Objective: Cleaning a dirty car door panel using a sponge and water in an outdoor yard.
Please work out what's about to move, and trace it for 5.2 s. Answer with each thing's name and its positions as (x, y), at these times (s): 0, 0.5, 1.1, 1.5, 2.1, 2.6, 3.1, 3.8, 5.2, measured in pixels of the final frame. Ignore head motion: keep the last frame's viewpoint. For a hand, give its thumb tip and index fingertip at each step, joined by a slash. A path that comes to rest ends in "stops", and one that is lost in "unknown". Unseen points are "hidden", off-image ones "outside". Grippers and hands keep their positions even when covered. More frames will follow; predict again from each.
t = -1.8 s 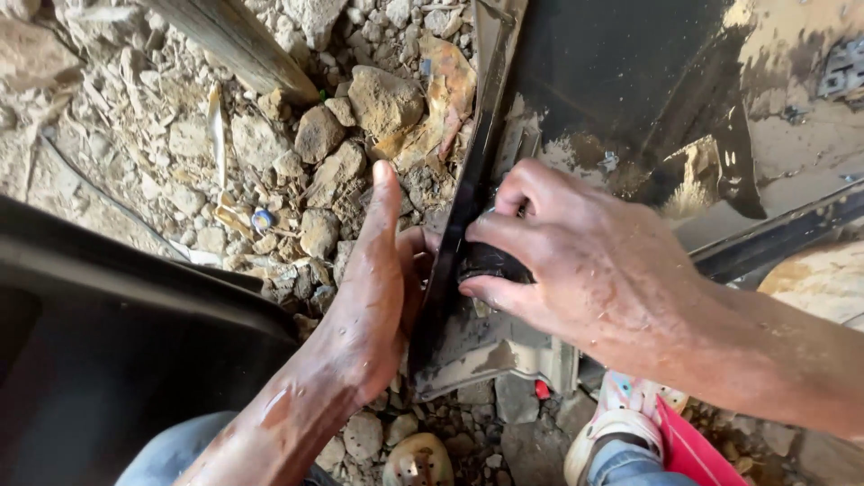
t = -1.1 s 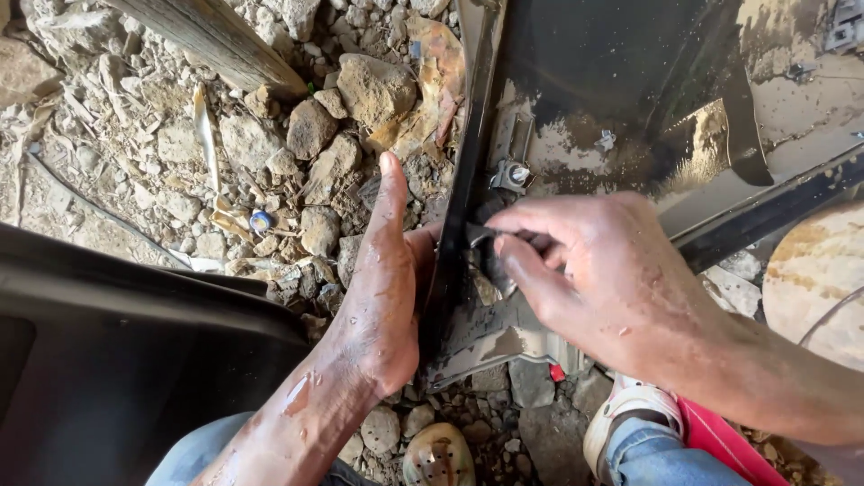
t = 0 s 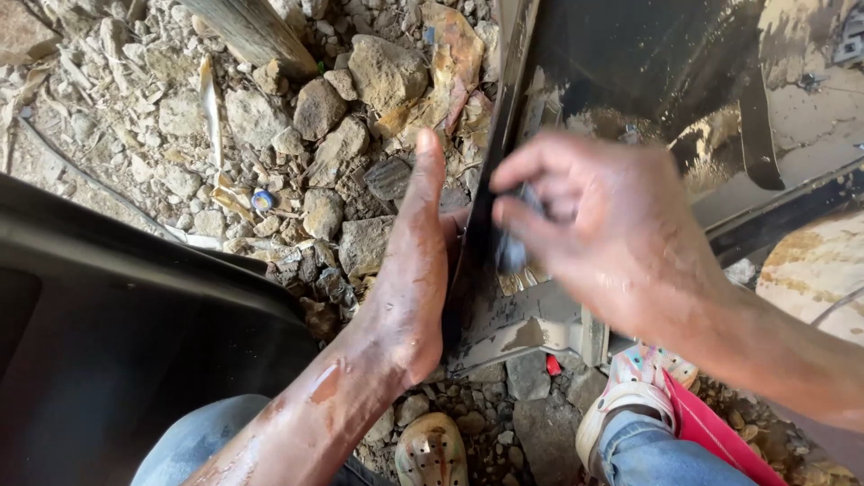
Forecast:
dark scrubbing sponge: (520, 232) (523, 205) (505, 288) (506, 305) (576, 175) (556, 126) stops
black car door panel: (702, 92) (698, 95) (697, 96) (695, 95) (674, 87) (665, 95) stops
left hand: (414, 143)/(434, 143) (422, 149)/(439, 138) (419, 144)/(462, 160) (425, 136)/(539, 222) (401, 161)/(433, 145) (426, 142)/(547, 196) (424, 143)/(538, 196) (420, 139)/(529, 185) (403, 147)/(452, 130)
right hand: (501, 217)/(497, 189) (505, 204)/(495, 177) (490, 286)/(481, 263) (499, 316)/(486, 287) (584, 178)/(575, 141) (537, 283)/(515, 236) (521, 247)/(498, 240) (513, 257)/(489, 233) (556, 252)/(535, 230)

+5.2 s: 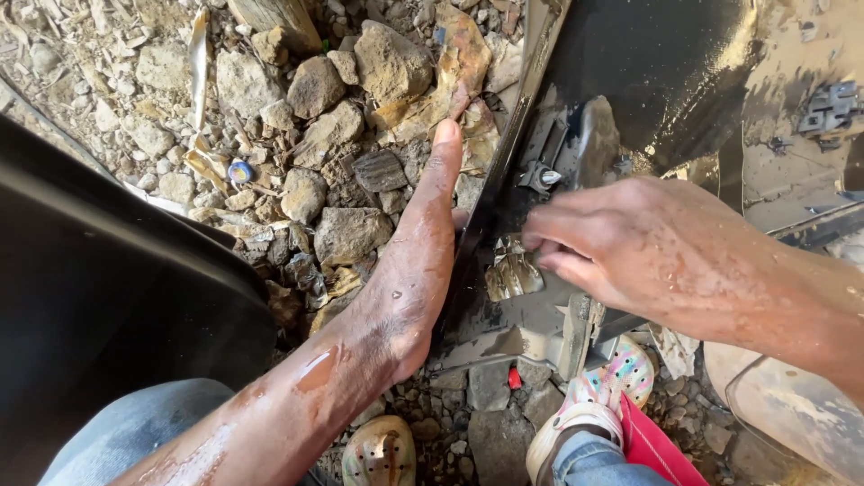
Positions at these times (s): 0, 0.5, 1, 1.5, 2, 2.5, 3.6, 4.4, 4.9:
black car door panel: (695, 124) (684, 129) (684, 128) (681, 129) (682, 130) (679, 130) (678, 127) (686, 114) (717, 85)
crumpled scrap of tape: (512, 273) (512, 273) (505, 275) (498, 277) (496, 280) (494, 283) (510, 247) (532, 357) hidden
left hand: (436, 134)/(469, 130) (441, 131)/(533, 146) (444, 130)/(561, 184) (440, 131)/(505, 141) (438, 132)/(490, 134) (442, 130)/(512, 134) (438, 129)/(453, 108) (439, 137)/(451, 119) (444, 143)/(458, 158)
right hand: (550, 268)/(532, 244) (541, 271)/(543, 266) (543, 273)/(528, 274) (528, 262)/(514, 249) (532, 277)/(511, 271) (522, 294)/(497, 273) (521, 237)/(516, 234) (571, 316)/(560, 319) (625, 219)/(619, 184)

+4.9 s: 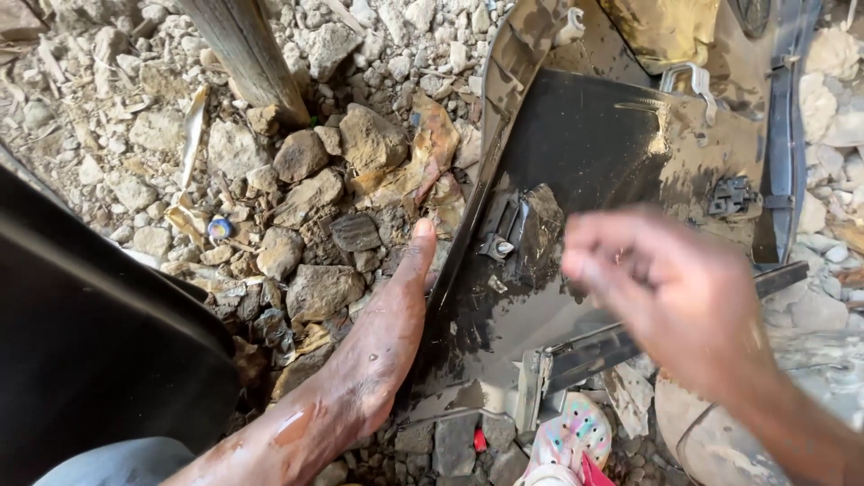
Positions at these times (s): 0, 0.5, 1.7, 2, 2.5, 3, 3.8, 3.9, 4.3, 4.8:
dark scrubbing sponge: (540, 232) (540, 232) (549, 248) (551, 242) (535, 273) (548, 252) (552, 242) (552, 244) (533, 266) (573, 251)
left hand: (420, 222)/(431, 230) (432, 227)/(439, 233) (439, 226)/(452, 232) (443, 220)/(444, 247) (432, 216)/(445, 231) (430, 218)/(444, 224) (433, 218)/(445, 226) (432, 223)/(445, 226) (430, 222)/(440, 228) (429, 219)/(445, 224)
right hand: (567, 288)/(562, 259) (542, 233)/(564, 172) (537, 226)/(540, 213) (541, 219)/(542, 210) (528, 253)/(523, 244) (533, 234)/(534, 225) (538, 227)/(537, 224) (536, 227)/(536, 223) (527, 232)/(524, 226) (563, 226)/(561, 218)

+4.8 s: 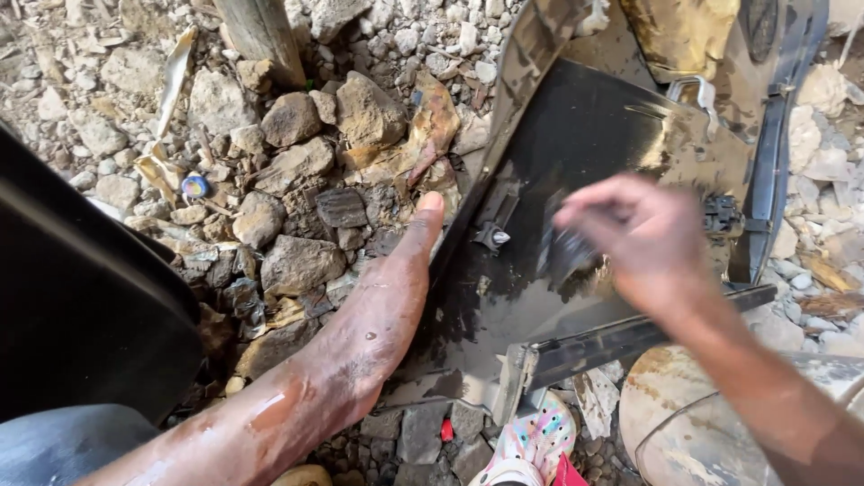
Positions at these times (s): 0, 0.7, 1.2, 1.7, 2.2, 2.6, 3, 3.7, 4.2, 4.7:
dark scrubbing sponge: (572, 246) (561, 219) (559, 176) (553, 152) (534, 151) (522, 174) (500, 212) (489, 220) (530, 191) (504, 215)
left hand: (431, 195)/(441, 205) (439, 197)/(444, 205) (428, 191)/(437, 208) (437, 191)/(442, 212) (432, 193)/(453, 205) (437, 195)/(457, 222) (437, 193)/(454, 215) (434, 196)/(454, 208) (429, 194)/(438, 215) (433, 195)/(453, 213)
right hand: (559, 222)/(558, 213) (545, 208)/(546, 200) (530, 173)/(528, 173) (521, 149)/(514, 156) (519, 160)/(530, 115) (522, 154)/(511, 164) (503, 204)/(491, 188) (493, 216)/(497, 216) (533, 180)/(519, 179) (521, 197)/(506, 204)

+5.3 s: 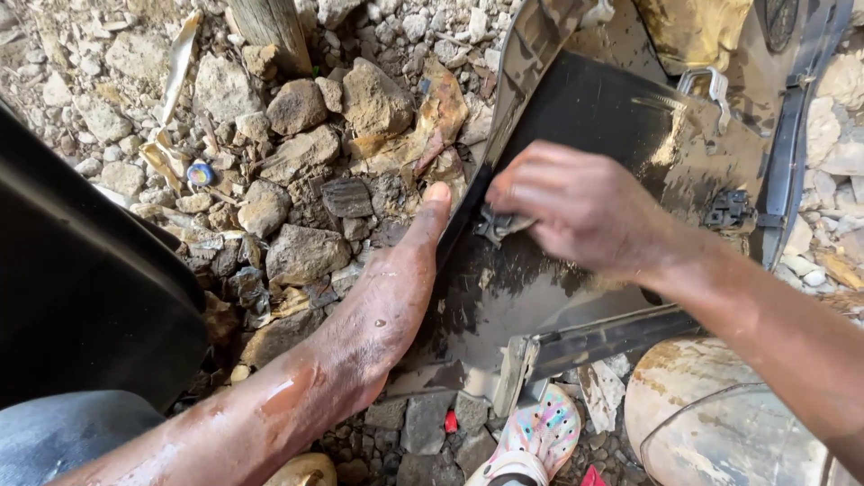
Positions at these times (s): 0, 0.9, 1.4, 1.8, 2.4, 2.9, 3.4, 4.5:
dark scrubbing sponge: (505, 221) (535, 195) (530, 185) (536, 168) hidden hidden (502, 220) (548, 165)
left hand: (442, 187)/(461, 219) (443, 184)/(468, 209) (443, 186)/(457, 210) (445, 188)/(469, 212) (443, 188)/(464, 220) (437, 187)/(455, 199) (435, 188)/(441, 192) (434, 187)/(441, 198)
right hand: (524, 208)/(492, 205) (520, 206)/(490, 179) (545, 226)/(508, 199) (549, 201)/(516, 190) (541, 201)/(501, 195) (527, 200)/(502, 195) (516, 205)/(492, 211) (573, 152)/(539, 165)

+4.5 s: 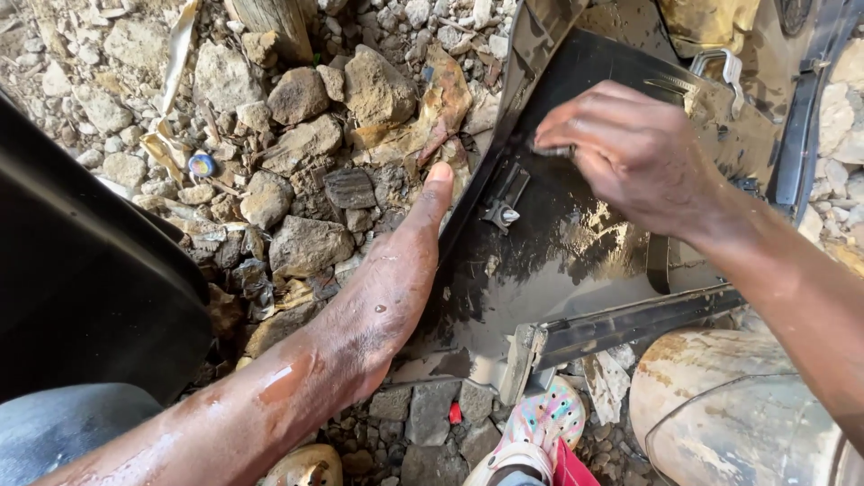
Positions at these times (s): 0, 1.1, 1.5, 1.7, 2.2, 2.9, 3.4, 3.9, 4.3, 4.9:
dark scrubbing sponge: (553, 149) (540, 172) (530, 176) (524, 181) (510, 193) (535, 167) (553, 148) (653, 185) outside (814, 295)
black car door panel: (645, 173) (641, 174) (639, 173) (637, 173) (638, 173) (634, 173) (641, 174) (658, 167) (628, 195) (635, 154)
left hand: (437, 169)/(444, 183) (440, 167)/(457, 179) (443, 167)/(458, 184) (439, 168)/(455, 179) (437, 171)/(442, 178) (436, 171)/(448, 177) (439, 171)/(444, 180) (426, 164)/(427, 183) (461, 185)/(451, 239) (444, 219)/(442, 234)
right hand: (580, 135)/(545, 148) (558, 152)/(533, 162) (537, 156)/(516, 170) (544, 162)/(510, 176) (539, 166)/(514, 185) (548, 172)/(523, 183) (570, 139)/(539, 156) (676, 179)/(648, 140) outside unknown

